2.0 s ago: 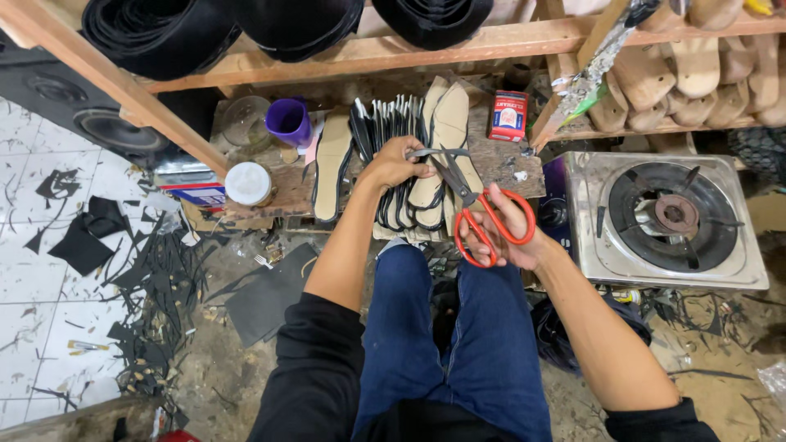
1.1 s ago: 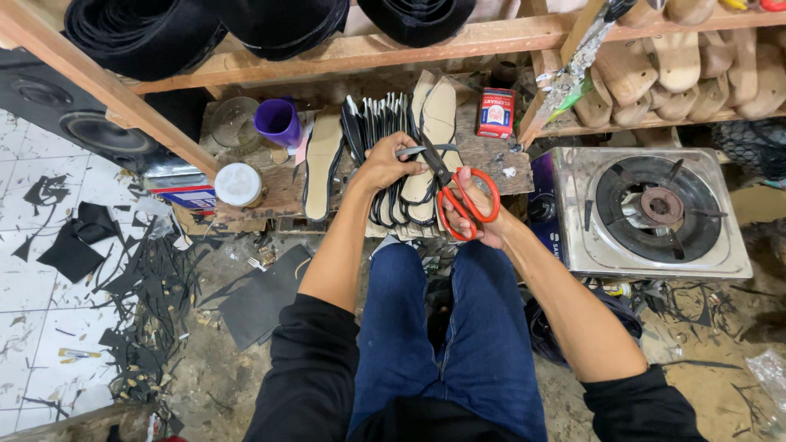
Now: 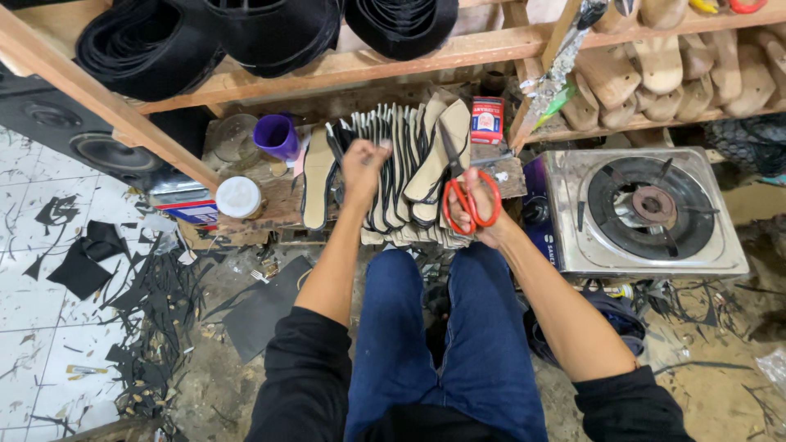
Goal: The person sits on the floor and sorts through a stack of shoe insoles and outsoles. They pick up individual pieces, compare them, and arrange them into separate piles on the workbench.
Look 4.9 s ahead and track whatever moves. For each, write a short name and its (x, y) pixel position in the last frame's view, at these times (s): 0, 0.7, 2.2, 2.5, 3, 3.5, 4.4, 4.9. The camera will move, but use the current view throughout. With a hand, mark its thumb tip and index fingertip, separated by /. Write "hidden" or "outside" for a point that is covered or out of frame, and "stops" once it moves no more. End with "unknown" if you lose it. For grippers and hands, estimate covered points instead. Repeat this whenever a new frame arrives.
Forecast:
red-handled scissors: (463, 182) (491, 187) (508, 192) stops
thin grey strap strip: (367, 157) (327, 190) (316, 217) stops
stack of beige and black insoles: (430, 153) (430, 153) (419, 169) (426, 159) (423, 157) (422, 166) (390, 179) (368, 225)
stack of beige and black insoles: (368, 135) (368, 135) (383, 158) (390, 151) (387, 151) (371, 162) (342, 165) (342, 165)
left hand: (393, 144)/(379, 154) (337, 175)/(325, 165) (401, 176)/(377, 165) (412, 178)/(384, 163) (407, 184)/(386, 170) (387, 183)/(354, 172) (426, 208)/(402, 180) (422, 236)/(388, 203)
right hand: (478, 169)/(457, 202) (485, 184)/(505, 186) (436, 199)/(463, 168) (443, 197)/(460, 161) (424, 197)/(445, 160) (404, 200)/(451, 162) (439, 239)/(451, 193) (448, 256)/(448, 226)

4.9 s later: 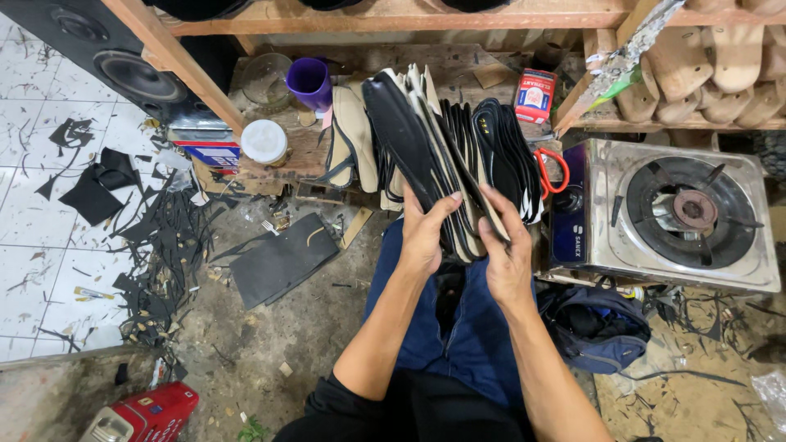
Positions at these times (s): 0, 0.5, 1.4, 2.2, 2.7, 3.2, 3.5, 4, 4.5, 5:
red-handled scissors: (549, 168) (549, 168) (549, 168) (549, 168) (549, 168) (549, 168) (544, 154) (542, 158) (545, 146) (544, 163)
stack of beige and black insoles: (430, 160) (436, 175) (406, 184) (423, 199) (426, 218) (412, 215) (419, 211) (424, 213) (427, 212) (420, 202)
left hand: (455, 198)/(422, 160) (427, 205)/(443, 191) (409, 233)/(438, 209) (435, 246)/(430, 211) (440, 261)/(425, 220) (442, 254)/(409, 209) (446, 251)/(414, 201) (431, 242)/(427, 217) (425, 247)/(438, 215) (456, 238)/(424, 197)
right hand: (481, 222)/(484, 191) (446, 262)/(466, 232) (468, 271)/(505, 241) (451, 271)/(455, 246) (520, 224)/(513, 238) (539, 193)/(532, 201) (552, 160)/(545, 154) (541, 175)/(543, 158) (553, 160)/(556, 141) (459, 263)/(468, 213)

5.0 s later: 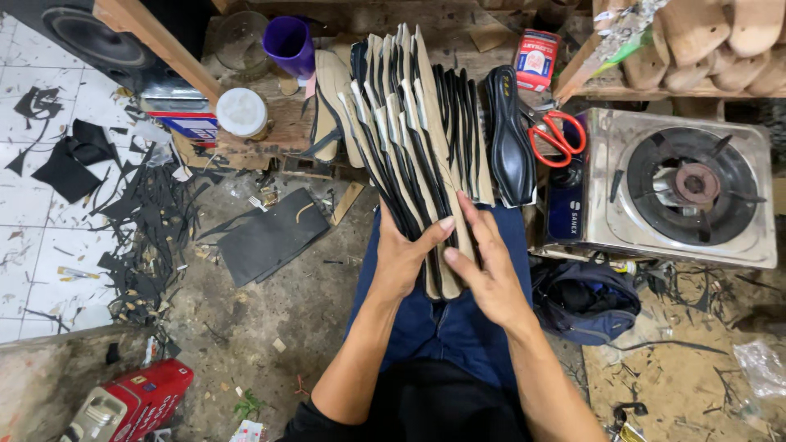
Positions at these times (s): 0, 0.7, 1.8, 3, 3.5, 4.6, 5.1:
stack of beige and black insoles: (409, 184) (415, 200) (452, 198) (411, 190) (411, 188) (409, 197) (413, 200)
left hand: (448, 223)/(413, 179) (434, 239)/(431, 200) (451, 255)/(453, 218) (424, 245)/(434, 209) (417, 242)/(428, 210) (440, 238)/(435, 204) (418, 235)/(445, 209)
right hand: (450, 251)/(461, 196) (526, 244)/(483, 219) (467, 261)/(498, 222) (503, 257)/(525, 218) (503, 251)/(531, 215) (484, 247)/(488, 222) (529, 246)/(530, 218)

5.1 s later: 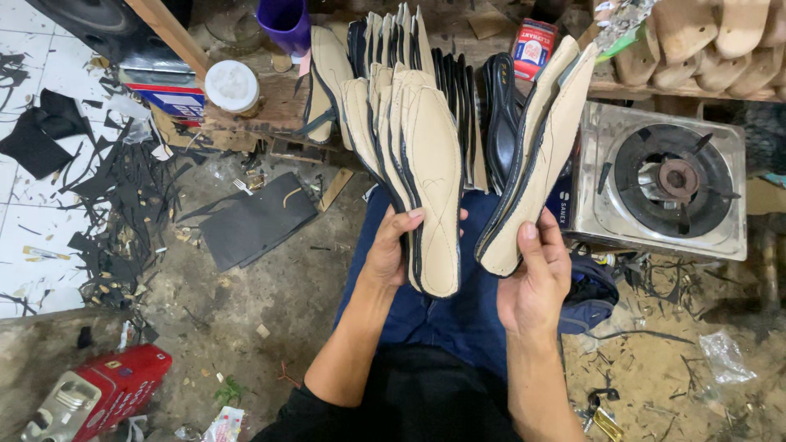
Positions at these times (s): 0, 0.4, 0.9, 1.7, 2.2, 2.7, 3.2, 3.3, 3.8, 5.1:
stack of beige and black insoles: (415, 178) (412, 176) (421, 175) (458, 158) outside hidden hidden hidden hidden hidden
left hand: (420, 213)/(445, 189) (424, 214)/(438, 185) (423, 217)/(426, 195) (471, 198)/(456, 159) (452, 219)/(454, 191) (414, 242)/(418, 229) (371, 179)/(359, 156) (365, 144)/(347, 119) (409, 96)/(377, 88) unknown
right hand: (528, 226)/(529, 200) (516, 233)/(517, 204) (436, 249)/(459, 207) (459, 234)/(512, 179) (629, 81)/outside unknown

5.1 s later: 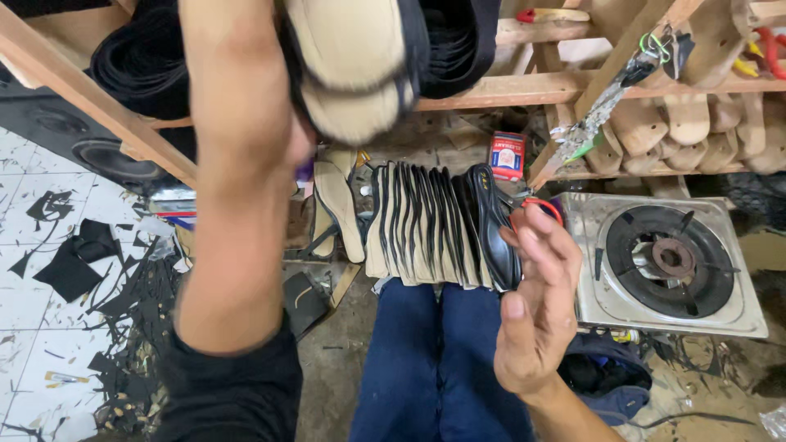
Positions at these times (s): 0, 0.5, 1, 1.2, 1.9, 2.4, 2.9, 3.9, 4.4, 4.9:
beige insole with black edge: (375, 227) (375, 227) (375, 227) (375, 227) (371, 212) (376, 227) stops
right hand: (510, 293)/(533, 236) (523, 271)/(529, 240) (507, 238)/(510, 220) (501, 247)/(520, 224) (479, 245)/(504, 221) (465, 256)/(489, 218) (484, 304)/(525, 251) unknown

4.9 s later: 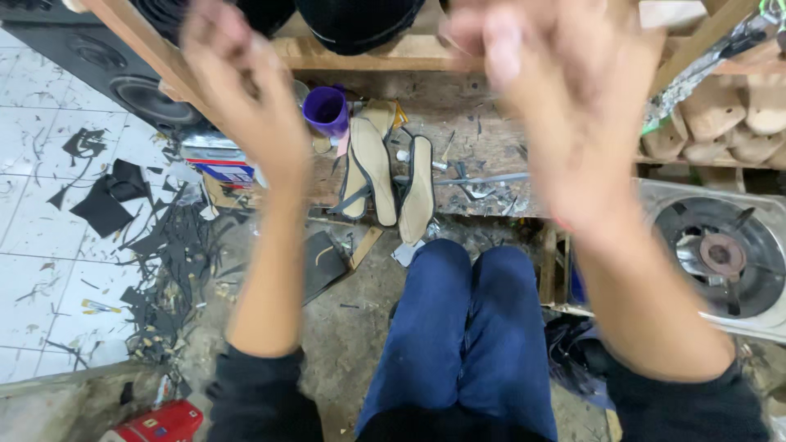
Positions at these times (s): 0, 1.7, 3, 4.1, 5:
red-handled scissors: (574, 191) (574, 191) (574, 191) (574, 191) (655, 241)
beige insole with black edge: (418, 190) (501, 281) (500, 200) (494, 203) (485, 184)
beige insole with black edge: (373, 167) (509, 350) (492, 266) (480, 272) (481, 251)
beige square-toed sandal soles: (355, 174) (355, 174) (261, 161) (275, 121) (275, 121)
left hand: (261, 48)/(212, 9) (378, 228)/(368, 222) (255, 222)/(251, 214) (483, 271)/(484, 241) (463, 238)/(492, 237)

